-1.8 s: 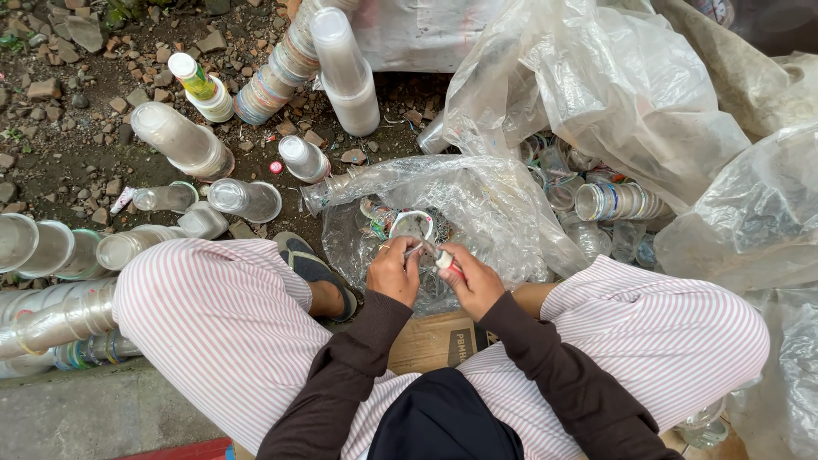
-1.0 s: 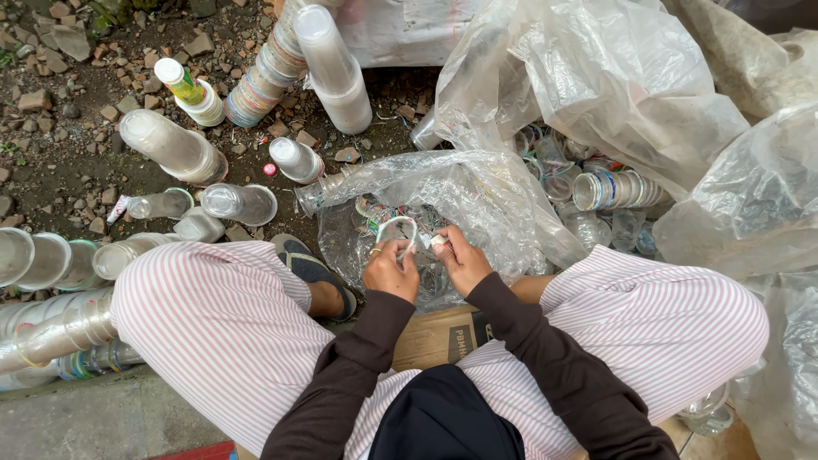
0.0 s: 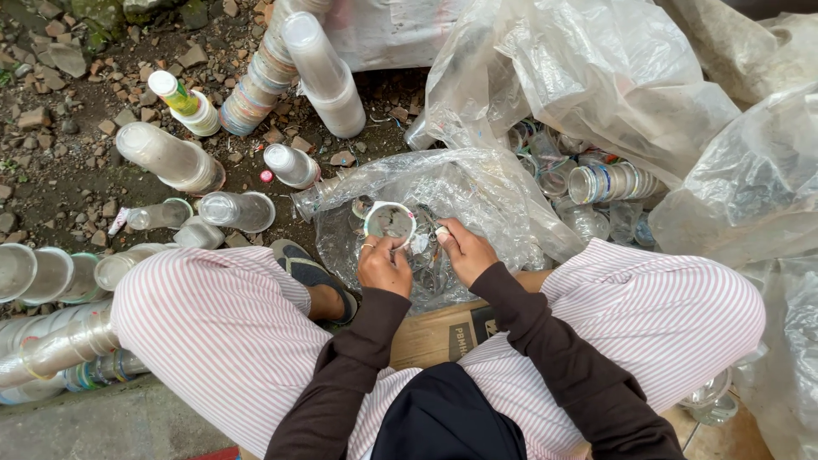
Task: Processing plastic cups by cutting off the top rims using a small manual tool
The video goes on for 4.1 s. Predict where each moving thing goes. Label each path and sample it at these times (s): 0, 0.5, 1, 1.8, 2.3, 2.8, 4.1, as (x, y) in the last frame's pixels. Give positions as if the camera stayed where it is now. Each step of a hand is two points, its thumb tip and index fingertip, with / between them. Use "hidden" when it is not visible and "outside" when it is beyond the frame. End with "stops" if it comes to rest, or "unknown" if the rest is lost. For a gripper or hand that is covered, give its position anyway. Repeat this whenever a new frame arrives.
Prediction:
clear plastic cup with white rim: (390, 225) (399, 216) (406, 221) (399, 220) (398, 224) (400, 218) (390, 217)
red and white utility knife: (446, 239) (441, 261) (442, 267) (458, 248) (443, 260) (444, 250) (436, 258)
left hand: (400, 252)/(404, 248) (403, 248)/(406, 246) (406, 250)/(408, 247) (405, 249)/(401, 248) (411, 246)/(403, 247) (415, 240)/(406, 244) (408, 243)/(409, 249)
right hand: (440, 241)/(433, 228) (431, 266)/(424, 224) (430, 266)/(414, 237) (441, 248)/(426, 222) (432, 257)/(417, 232) (434, 252)/(428, 214) (428, 254)/(430, 238)

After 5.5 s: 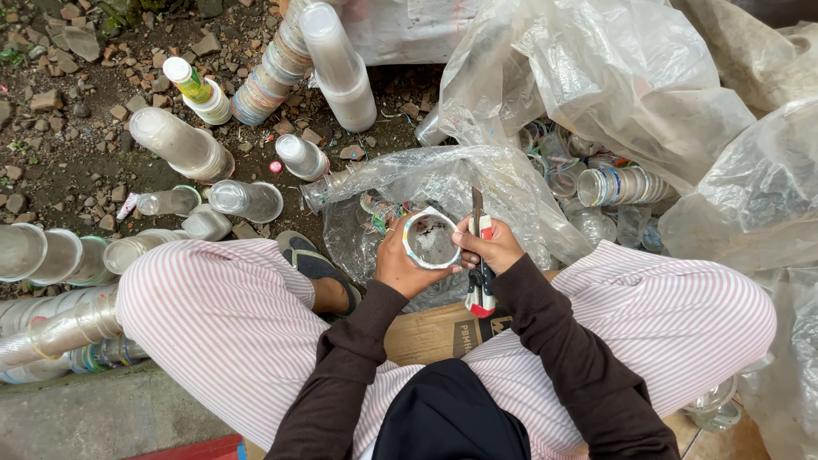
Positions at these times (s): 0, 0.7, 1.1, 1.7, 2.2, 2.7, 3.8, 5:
clear plastic cup with white rim: (432, 239) (426, 238) (426, 231) (446, 240) (435, 217) (418, 223) (414, 228) (406, 226)
red and white utility knife: (481, 256) (484, 250) (472, 241) (465, 243) (482, 247) (476, 259) (464, 244) (448, 248)
left hand: (460, 269)/(427, 214) (443, 256)/(418, 225) (435, 246)/(398, 205) (439, 254)/(437, 234) (421, 236)/(406, 232) (428, 242)/(429, 240) (416, 251)/(419, 239) (425, 240)/(422, 236)
right hand: (454, 238)/(459, 234) (458, 243)/(459, 222) (449, 243)/(456, 244) (441, 246)/(441, 247) (459, 233)/(462, 238) (456, 229)/(461, 228) (455, 224)/(455, 229) (445, 232)/(434, 229)

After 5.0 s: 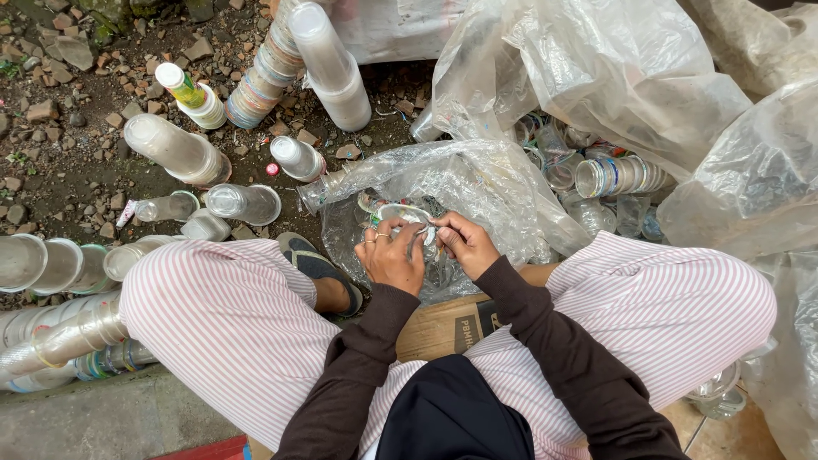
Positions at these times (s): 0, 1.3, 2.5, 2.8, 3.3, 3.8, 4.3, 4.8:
left hand: (424, 236)/(420, 232) (409, 238)/(413, 244) (420, 244)/(417, 250) (414, 238)/(413, 242) (418, 237)/(413, 239) (406, 239)/(409, 236) (415, 242)/(417, 239) (417, 235)/(413, 224)
right hand: (443, 227)/(432, 224) (433, 225)/(428, 212) (444, 224)/(442, 201) (432, 243)/(431, 210) (431, 238)/(423, 223) (421, 250)/(421, 217) (439, 222)/(430, 203) (426, 244)/(419, 216)

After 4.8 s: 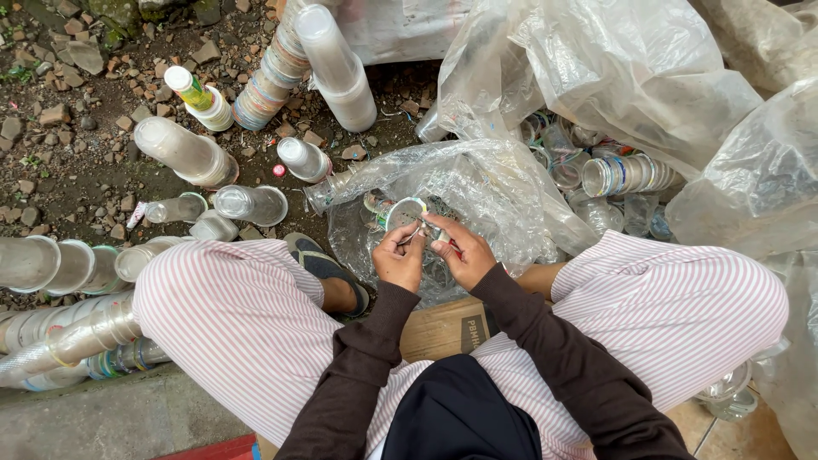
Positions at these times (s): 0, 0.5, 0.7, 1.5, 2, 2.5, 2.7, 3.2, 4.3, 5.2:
red and white utility knife: (447, 241) (461, 229) (452, 243) (452, 235) (456, 244) (453, 240) (455, 240) (455, 245) (455, 227) (442, 235)
right hand: (431, 243)/(424, 215) (452, 226)/(443, 201) (433, 245)/(433, 205) (442, 232)/(436, 204) (439, 242)/(426, 220) (437, 242)/(432, 205) (441, 238)/(430, 215) (436, 242)/(421, 219) (446, 224)/(439, 200) (439, 231)/(423, 215)

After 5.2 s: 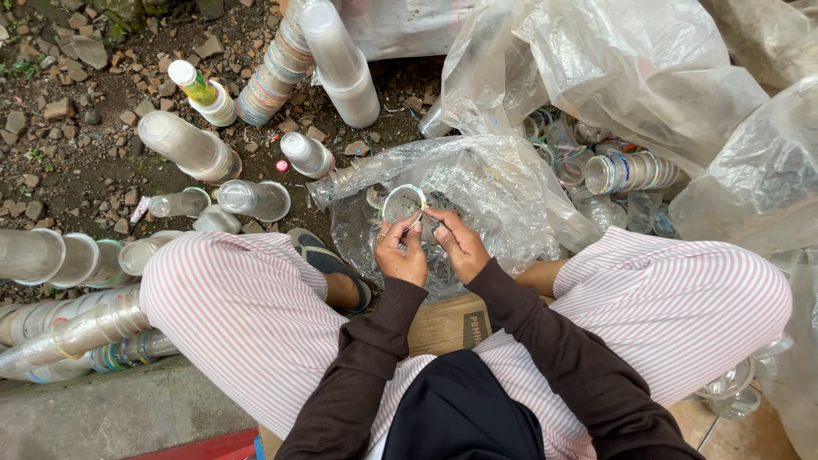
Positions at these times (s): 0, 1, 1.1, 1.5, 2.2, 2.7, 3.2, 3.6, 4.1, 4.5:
red and white utility knife: (444, 231) (454, 229) (447, 236) (448, 237) (450, 235) (455, 226) (466, 231) (451, 245) (447, 237) (451, 236)
left hand: (418, 225)/(418, 214) (428, 218)/(422, 218) (421, 218)/(418, 215) (415, 220)/(418, 220) (420, 225)/(421, 222) (431, 230)/(427, 228) (426, 231)/(424, 224) (420, 233)/(424, 228) (427, 236)/(429, 237) (419, 228)/(420, 231)
right hand: (440, 227)/(425, 211) (449, 226)/(433, 205) (440, 233)/(424, 211) (434, 237)/(430, 201) (439, 235)/(435, 206) (447, 216)/(433, 204) (460, 216)/(449, 194) (437, 246)/(434, 213) (439, 235)/(440, 215) (441, 237)/(437, 210)

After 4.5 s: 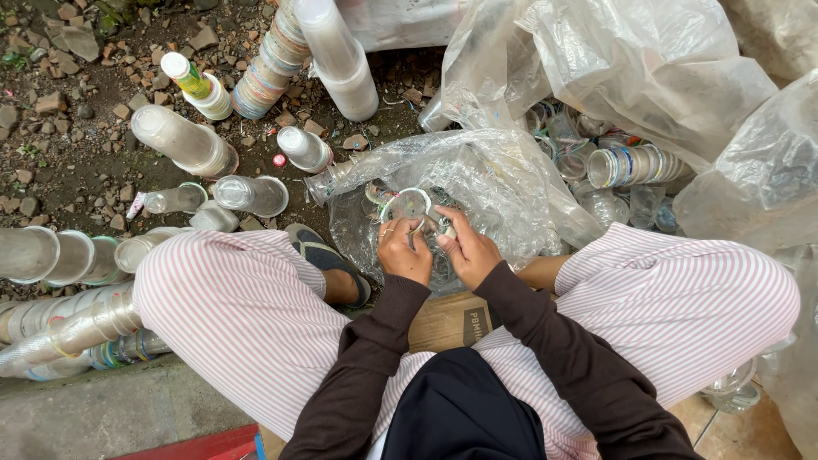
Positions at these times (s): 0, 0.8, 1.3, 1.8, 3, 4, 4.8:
red and white utility knife: (451, 234) (472, 212) (453, 239) (448, 233) (448, 232) (444, 243) (443, 237)
right hand: (442, 235)/(437, 208) (462, 205)/(451, 188) (441, 243)/(443, 219) (437, 232)/(437, 212) (437, 228)/(428, 213) (431, 243)/(422, 222) (435, 242)/(433, 209)

